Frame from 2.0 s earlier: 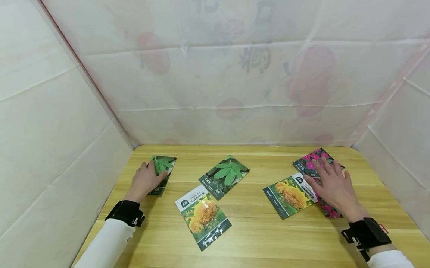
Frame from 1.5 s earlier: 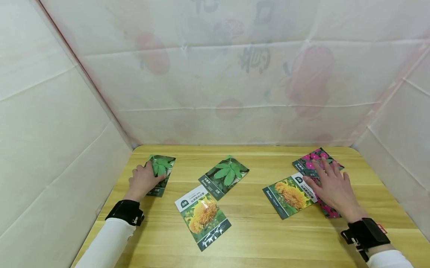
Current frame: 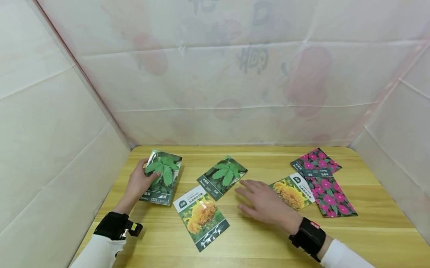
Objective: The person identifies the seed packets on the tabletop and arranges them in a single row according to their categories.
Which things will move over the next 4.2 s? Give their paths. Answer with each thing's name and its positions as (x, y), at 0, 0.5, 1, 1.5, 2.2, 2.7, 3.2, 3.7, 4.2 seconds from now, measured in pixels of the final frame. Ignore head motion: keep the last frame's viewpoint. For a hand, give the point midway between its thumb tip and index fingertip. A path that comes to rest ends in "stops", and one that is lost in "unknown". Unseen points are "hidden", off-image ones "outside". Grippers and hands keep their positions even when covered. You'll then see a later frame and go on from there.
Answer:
green leaf seed packet: (161, 178) (160, 181) (162, 183) (158, 192) (157, 196) stops
green leaf seed packet: (222, 177) (222, 177) (228, 176) (231, 176) (231, 176) (231, 176) (231, 176) (230, 176) (222, 174)
yellow sunflower seed packet: (201, 217) (201, 217) (213, 216) (216, 215) (216, 215) (216, 215) (216, 215) (217, 216) (248, 208)
left hand: (149, 167) (147, 169) (150, 172) (147, 180) (148, 187) (184, 173) (214, 172) (225, 181) (216, 180)
right hand: (234, 200) (210, 219) (221, 217) (223, 214) (227, 209) (234, 201) (229, 215) (228, 225) (254, 214)

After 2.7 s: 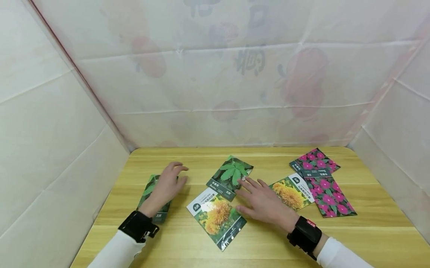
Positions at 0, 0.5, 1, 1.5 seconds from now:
green leaf seed packet: (230, 177) (230, 177) (230, 177) (222, 175)
yellow sunflower seed packet: (216, 217) (216, 217) (217, 217) (247, 209)
left hand: (183, 175) (213, 173) (224, 182) (216, 181)
right hand: (233, 202) (229, 216) (228, 227) (254, 215)

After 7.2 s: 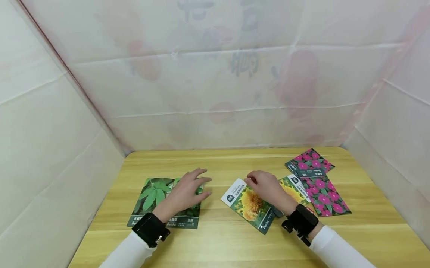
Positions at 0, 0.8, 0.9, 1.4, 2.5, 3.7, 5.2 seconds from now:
yellow sunflower seed packet: (249, 205) (249, 205) (250, 206) (249, 204) (242, 193) (231, 191) (222, 203)
left hand: (208, 189) (213, 180) (213, 180) (211, 178) (214, 178) (210, 182) (226, 211)
right hand: (243, 182) (241, 195) (242, 195) (243, 185) (247, 173) stops

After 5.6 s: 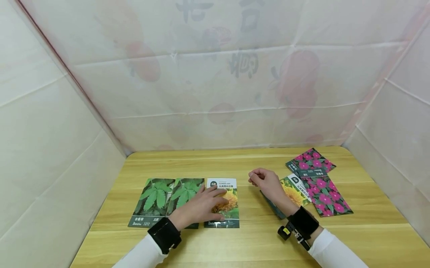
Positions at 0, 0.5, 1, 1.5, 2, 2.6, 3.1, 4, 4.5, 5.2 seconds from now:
yellow sunflower seed packet: (287, 197) (287, 197) (287, 197) (287, 197) (285, 196) (283, 197) (283, 198) (278, 196) (267, 190) (253, 190)
left hand: (223, 214) (222, 209) (217, 192) (212, 191) (210, 190) (212, 190) (213, 191) (213, 189) (223, 187) (233, 193)
right hand: (247, 177) (252, 175) (270, 181) (284, 185) (278, 191) (271, 195) (283, 184) (279, 169) (270, 163) (254, 162)

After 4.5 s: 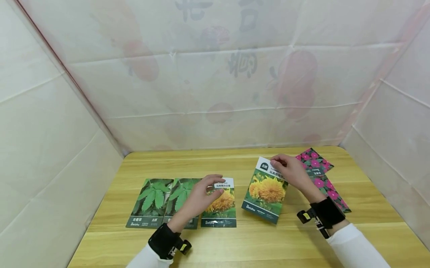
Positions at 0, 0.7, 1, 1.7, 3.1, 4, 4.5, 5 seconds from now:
yellow sunflower seed packet: (266, 190) (252, 189) (251, 191) (247, 185) (256, 197) (255, 200) stops
left hand: (222, 187) (232, 193) (231, 195) (229, 193) (211, 184) (209, 183) (209, 183) (205, 179)
right hand: (269, 163) (253, 162) (257, 163) (263, 170) (268, 186) (264, 194) (264, 195) (273, 187)

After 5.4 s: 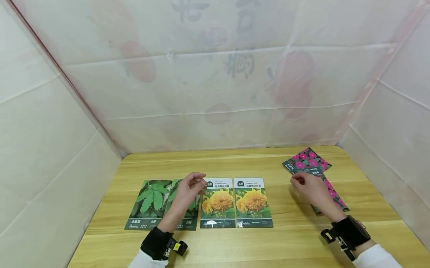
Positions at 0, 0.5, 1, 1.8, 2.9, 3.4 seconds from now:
pink flower seed packet: (322, 191) (322, 191) (322, 191) (321, 190) (316, 188) (286, 190)
left hand: (202, 180) (199, 180) (197, 180) (196, 180) (198, 181) (212, 185)
right hand: (290, 182) (314, 180) (326, 182) (326, 192) (325, 176) (289, 176)

